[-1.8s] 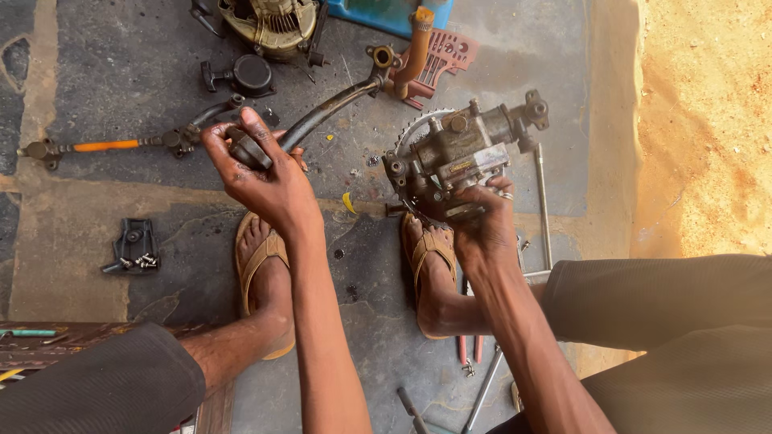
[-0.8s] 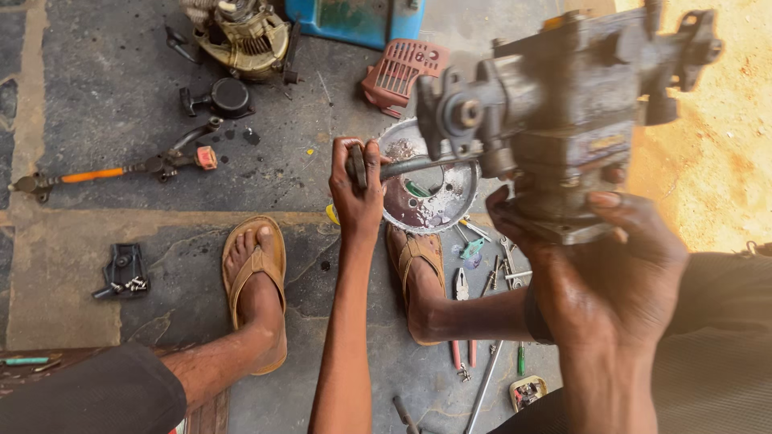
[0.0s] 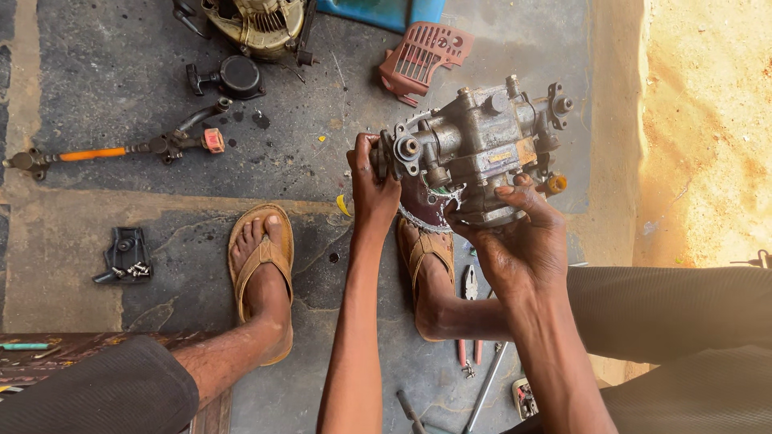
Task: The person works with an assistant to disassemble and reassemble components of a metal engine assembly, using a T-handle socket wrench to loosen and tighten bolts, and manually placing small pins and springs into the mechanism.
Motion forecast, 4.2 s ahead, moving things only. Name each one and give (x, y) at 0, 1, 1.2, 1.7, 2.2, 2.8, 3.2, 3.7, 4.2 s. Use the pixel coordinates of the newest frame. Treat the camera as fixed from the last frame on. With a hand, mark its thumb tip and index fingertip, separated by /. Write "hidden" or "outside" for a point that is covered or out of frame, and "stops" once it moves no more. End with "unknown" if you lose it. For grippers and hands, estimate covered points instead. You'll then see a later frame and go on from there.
grey metal pump body: (485, 145) (477, 159) (475, 157) (472, 158) (474, 160) (470, 161) (470, 158) (465, 160) (463, 162)
curved metal pipe with amber hose: (549, 184) (536, 191) (538, 189) (534, 188) (529, 194) (529, 186) stops
left hand: (403, 150)/(387, 143) (380, 133)/(386, 139) (381, 134)/(386, 139) (392, 130)/(389, 136) (378, 132)/(396, 135) (387, 121)/(394, 136) (405, 128)/(396, 134) (397, 126)/(399, 133) (375, 124)/(385, 149)
right hand: (501, 190)/(507, 162) (489, 197)/(490, 181) (486, 195)/(488, 181) (478, 194)/(485, 181) (472, 196)/(476, 188) (466, 195)/(466, 190) (472, 192)/(475, 190) (464, 193)/(472, 191) (462, 199)/(477, 193)

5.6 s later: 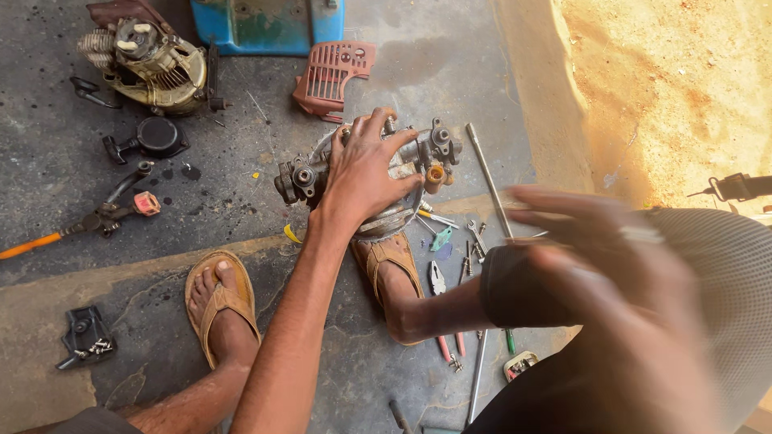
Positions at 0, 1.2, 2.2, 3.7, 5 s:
grey metal pump body: (376, 171) (344, 186) (353, 186) (362, 186) (354, 190)
curved metal pipe with amber hose: (434, 178) (416, 202) (416, 199) (415, 201) (409, 201)
left hand: (419, 188)/(414, 136) (414, 157)/(405, 142) (429, 164)/(415, 127) (430, 155)/(406, 149) (420, 167)/(402, 153)
right hand: (509, 210)/(523, 163) (434, 188)/(425, 161) (440, 175)/(426, 156) (457, 146)/(429, 151) (434, 138)/(418, 146)

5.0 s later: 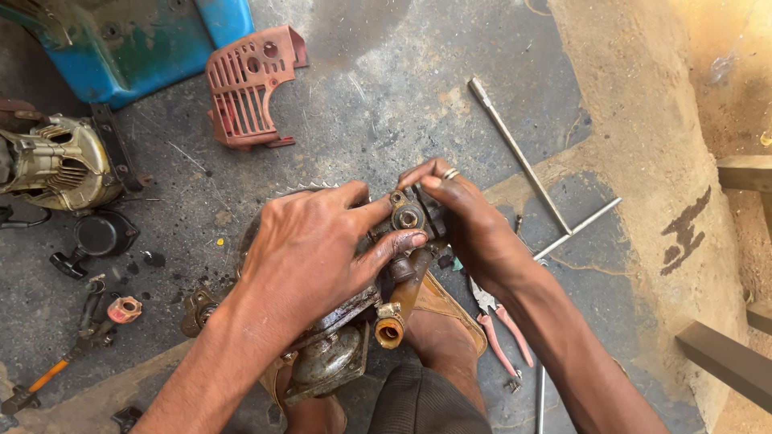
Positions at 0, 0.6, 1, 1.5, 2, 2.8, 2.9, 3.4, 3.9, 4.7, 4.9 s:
grey metal pump body: (323, 304) (328, 311) (331, 315) (328, 314) (332, 318) (322, 316) (323, 318) (322, 320) (325, 324) stops
long steel bolts: hidden hidden hidden hidden hidden (504, 275) (501, 280) (532, 325) (534, 252) (487, 212) (485, 211)
left hand: (410, 248)/(386, 210) (405, 251)/(388, 215) (403, 249)/(390, 216) (406, 247)/(406, 158) (420, 264)/(442, 220) (416, 259)/(443, 220) (425, 256)/(451, 221) (425, 257)/(446, 220) (423, 252)/(447, 215) (421, 249)/(451, 211) (420, 247)/(456, 209)
right hand: (428, 184)/(408, 191) (433, 233)/(427, 191) (434, 235)/(421, 196) (437, 232)/(428, 185) (441, 247)/(426, 183) (509, 295)/(509, 265) (511, 302)/(511, 266) (557, 356)/(541, 292) (527, 266)/(535, 247) (500, 207)/(527, 194) (497, 206)/(527, 192)

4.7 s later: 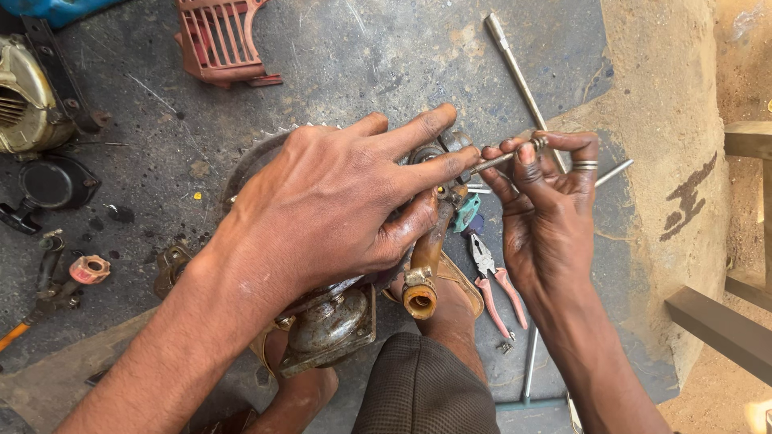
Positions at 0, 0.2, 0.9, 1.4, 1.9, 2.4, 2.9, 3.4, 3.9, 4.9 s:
curved metal pipe with amber hose: (427, 251) (427, 253) (424, 256) (422, 260) (425, 256) (424, 259) (427, 259) (426, 262) stops
long steel bolts: (504, 158) (502, 157) (498, 164) (501, 168) (501, 161) (484, 174) (486, 172) (507, 168) (509, 169) (498, 172)
left hand: (430, 201)/(466, 156) (429, 199)/(472, 154) (424, 201)/(463, 161) (421, 204)/(463, 165) (425, 203)/(464, 160) (426, 204)/(462, 162) (428, 204)/(468, 160) (427, 207)/(462, 164) (424, 212)/(466, 159) (415, 200)/(426, 131)
right hand: (521, 151)/(552, 136) (518, 151)/(553, 134) (529, 150)/(543, 149) (530, 159)/(546, 164) (506, 175)/(505, 156) (503, 168)/(497, 168) (494, 149)/(494, 161) (540, 144)/(515, 153) (496, 186)/(500, 175) (470, 177)/(501, 193)

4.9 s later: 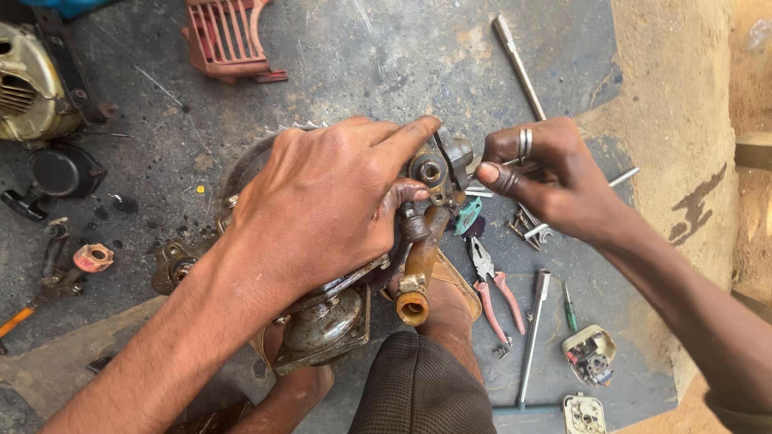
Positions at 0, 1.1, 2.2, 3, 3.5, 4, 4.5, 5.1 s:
grey metal pump body: (320, 283) (322, 284) (319, 284) (315, 275) (309, 278) (310, 275) (309, 262) (344, 285)
curved metal pipe with amber hose: (420, 259) (420, 256) (418, 258) (420, 270) (416, 274) (416, 265) (400, 271) (416, 277)
long steel bolts: (501, 166) (479, 171) (472, 180) (502, 172) (498, 178) (498, 175) (487, 175) (489, 182)
left hand: (414, 194)/(427, 124) (409, 193)/(421, 118) (403, 197)/(429, 115) (413, 209)/(420, 133) (404, 209)/(423, 136) (390, 207)/(421, 132) (378, 203)/(419, 127) (388, 218)/(424, 136)
right hand: (471, 171)/(503, 188) (480, 113)/(490, 169) (472, 161)/(493, 192) (477, 184)/(486, 182) (473, 187)/(480, 193) (471, 191)/(477, 193) (452, 187)/(452, 194) (453, 192)/(453, 206)

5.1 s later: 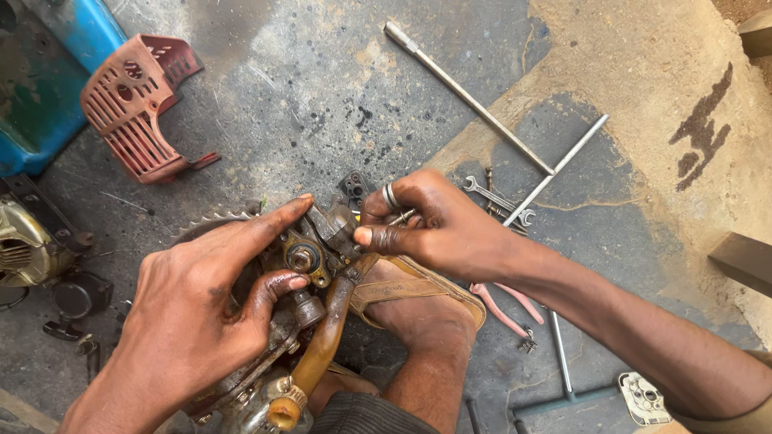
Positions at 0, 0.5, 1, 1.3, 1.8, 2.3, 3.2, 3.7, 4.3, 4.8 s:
grey metal pump body: (235, 368) (224, 359) (197, 348) (183, 346) (172, 350) (196, 355) (224, 324) (234, 319) (240, 311) (237, 313)
curved metal pipe with amber hose: (323, 340) (315, 344) (307, 354) (285, 362) (277, 373) (298, 375) (321, 341) (327, 334) (332, 327) (328, 335)
long steel bolts: (398, 219) (362, 241) (395, 230) (401, 234) (378, 258) (370, 258) (408, 228) (402, 228) (414, 213) (410, 220)
left hand: (292, 281)/(305, 195) (289, 279)/(327, 185) (304, 311)/(353, 218) (294, 319)/(353, 223) (284, 327)/(345, 219) (301, 322)/(357, 237) (315, 285)/(336, 195) (312, 286)/(331, 193) (295, 248)/(283, 210) (294, 247)/(276, 221)
right hand: (358, 240)/(366, 251) (373, 236)/(378, 248) (380, 248)/(383, 257) (373, 258)/(371, 255) (405, 259)/(382, 247) (369, 262)/(385, 209) (426, 223)/(431, 205) (412, 219)/(419, 210) (419, 201)/(426, 202) (410, 211)/(419, 207)

